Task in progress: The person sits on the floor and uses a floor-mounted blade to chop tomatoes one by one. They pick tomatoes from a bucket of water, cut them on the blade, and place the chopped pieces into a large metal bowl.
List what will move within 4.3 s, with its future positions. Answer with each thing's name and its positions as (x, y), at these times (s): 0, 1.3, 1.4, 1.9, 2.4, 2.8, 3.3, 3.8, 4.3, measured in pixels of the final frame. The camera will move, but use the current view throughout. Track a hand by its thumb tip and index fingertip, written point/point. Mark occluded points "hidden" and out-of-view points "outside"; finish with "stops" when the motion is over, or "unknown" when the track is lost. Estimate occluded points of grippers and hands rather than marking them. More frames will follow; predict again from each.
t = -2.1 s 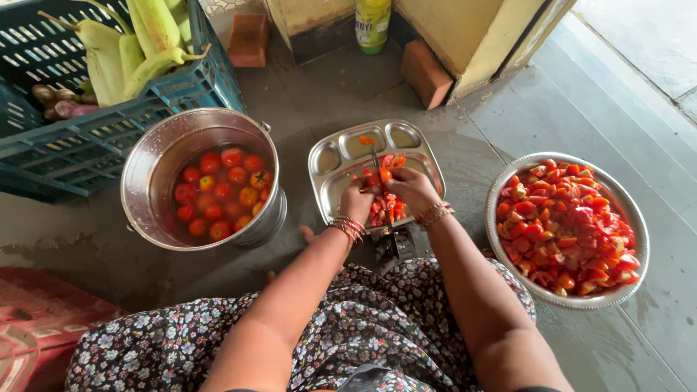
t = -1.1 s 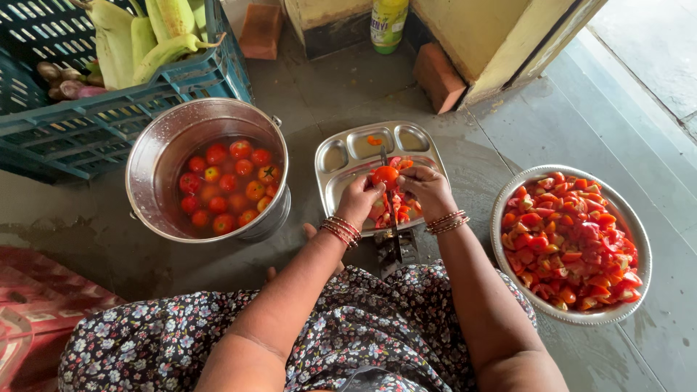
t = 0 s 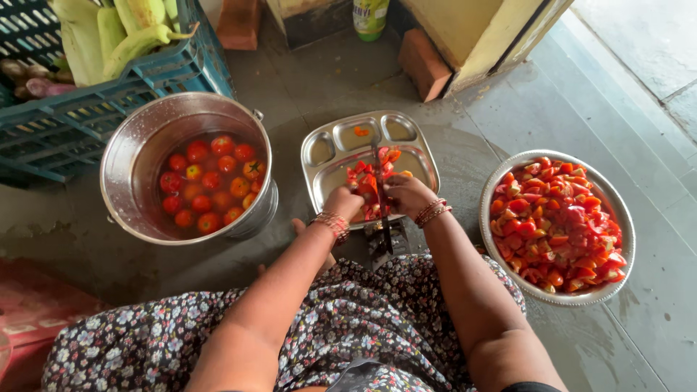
red tomato: (371, 187) (376, 174) (377, 173) (374, 177) (380, 175) (377, 185) hidden hidden hidden
red tomato: hidden hidden hidden hidden hidden hidden (355, 197) (376, 174) (375, 183)
left hand: (368, 195)/(365, 192) (379, 174)/(374, 170) (379, 175)/(375, 165) (368, 173)/(370, 173) (378, 176)/(375, 178) (375, 184)/(375, 184) (357, 195)/(361, 181) (375, 174)/(372, 172) (379, 189)/(372, 170)
right hand: (386, 182)/(380, 181) (389, 170)/(389, 153) (390, 170)/(391, 153) (392, 173)/(390, 156) (388, 174)/(389, 154) (379, 189)/(377, 169) (405, 174)/(401, 163) (388, 169)/(383, 166) (391, 177)/(385, 174)

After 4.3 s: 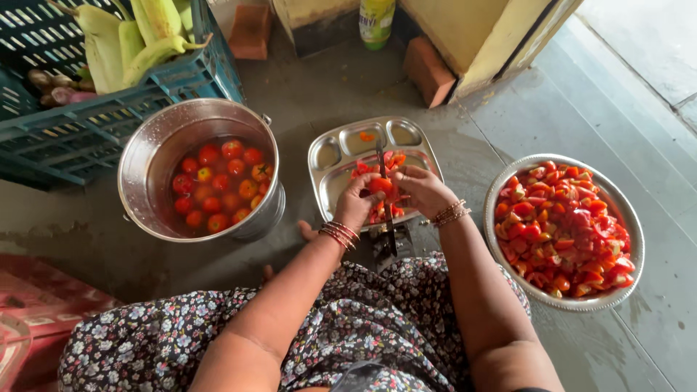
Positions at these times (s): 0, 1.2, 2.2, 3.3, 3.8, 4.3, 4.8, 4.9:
red tomato: (380, 186) (383, 183) (373, 180) (384, 176) (388, 171) (381, 189) hidden hidden
left hand: (383, 192)/(377, 174) (383, 175)/(380, 161) (376, 182)/(377, 167) (383, 181)/(383, 166) (389, 171)/(384, 164) (375, 182)/(380, 179) (249, 151)/(252, 149) (246, 159)/(248, 158)
right hand: (395, 180)/(389, 177) (396, 175)/(387, 172) (399, 175)/(395, 162) (395, 169)/(391, 163) (397, 165)/(392, 163) (389, 180)/(388, 178) (418, 166)/(415, 159) (417, 168)/(415, 160)

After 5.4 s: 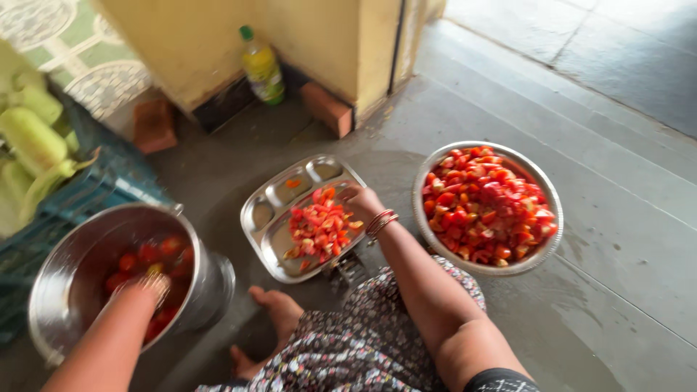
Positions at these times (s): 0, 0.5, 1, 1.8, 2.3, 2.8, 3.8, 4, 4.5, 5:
small red tomato: hidden hidden (122, 223) (313, 214) (317, 230) (320, 219) (323, 219) (319, 213) (294, 223) (317, 217)
small yellow-orange tomato: hidden hidden (125, 267) (263, 263) stops
left hand: (173, 273)/(173, 270) (164, 253)/(155, 244) (149, 236)/(121, 223) (314, 223)/(307, 214) (315, 229)/(313, 221) (324, 220)/(314, 212) (321, 225)/(321, 219) (323, 220)/(317, 215) (306, 222)/(296, 216) (320, 223)/(314, 215)
right hand: (342, 205)/(334, 196) (331, 203)/(328, 199) (338, 203)/(335, 196) (322, 213)/(318, 210) (324, 221)/(322, 221) (329, 210)/(325, 209) (329, 212)/(324, 212) (324, 208)/(321, 207) (331, 199)/(326, 203) (327, 209)/(323, 208)

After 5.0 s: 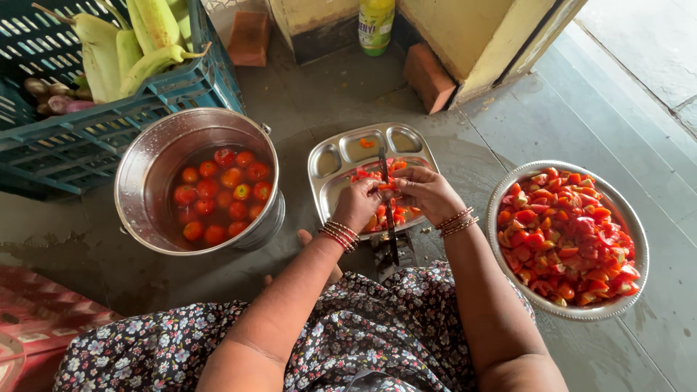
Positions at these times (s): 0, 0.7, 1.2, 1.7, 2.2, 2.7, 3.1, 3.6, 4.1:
small yellow-orange tomato: (369, 222) (369, 222) (369, 222) (393, 184) (390, 181) (388, 190) (395, 195) (387, 191) (388, 191)
left hand: (388, 193)/(384, 183) (383, 179)/(382, 178) (355, 171)/(361, 182) (386, 191)/(385, 172) (386, 186)/(383, 178) (374, 188)/(375, 172) (388, 197)/(386, 184) (379, 190)/(378, 185) (383, 199)/(380, 184)

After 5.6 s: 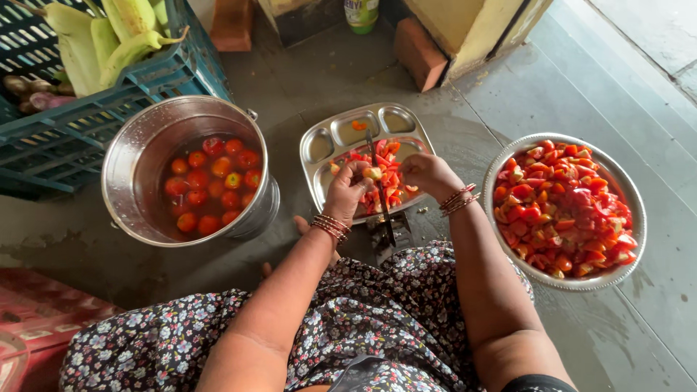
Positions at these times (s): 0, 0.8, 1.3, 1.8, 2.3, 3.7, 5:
left hand: (370, 180)/(369, 168) (374, 175)/(373, 182) (367, 205)/(371, 200) (376, 219)/(377, 210) (383, 207)/(380, 204) (371, 170)/(370, 159) (375, 169)/(373, 163)
right hand: (402, 181)/(403, 178) (384, 176)/(382, 177) (407, 178)/(398, 166) (405, 174)/(399, 167) (406, 175)/(400, 167) (388, 169)/(385, 166) (382, 164)/(380, 161)

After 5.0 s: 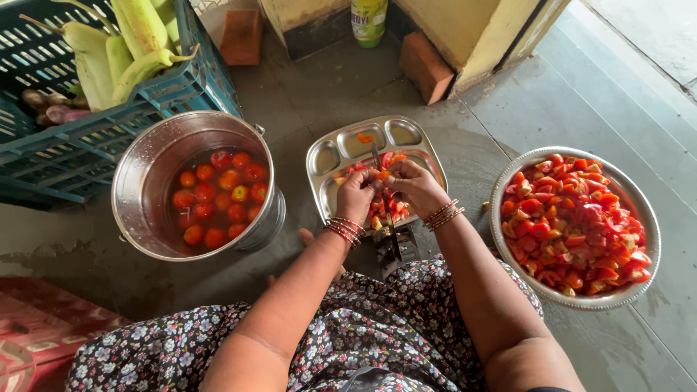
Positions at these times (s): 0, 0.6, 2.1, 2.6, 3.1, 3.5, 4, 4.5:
round orange-red tomato: hidden hidden (180, 160) (259, 170) (385, 189) (383, 180) (386, 185) (370, 181)
left hand: (381, 182)/(379, 175) (325, 173)/(328, 162) (155, 157)/(174, 141) (252, 166)/(264, 157) (372, 179)/(381, 182) (382, 185)/(381, 184) (386, 191)/(385, 182) (373, 183)/(372, 168)
right hand: (388, 177)/(386, 173) (415, 172)/(413, 161) (407, 179)/(407, 170) (404, 172)/(404, 162) (397, 180)/(393, 177) (393, 180)/(389, 173) (393, 184)/(388, 181) (408, 162)/(402, 151)

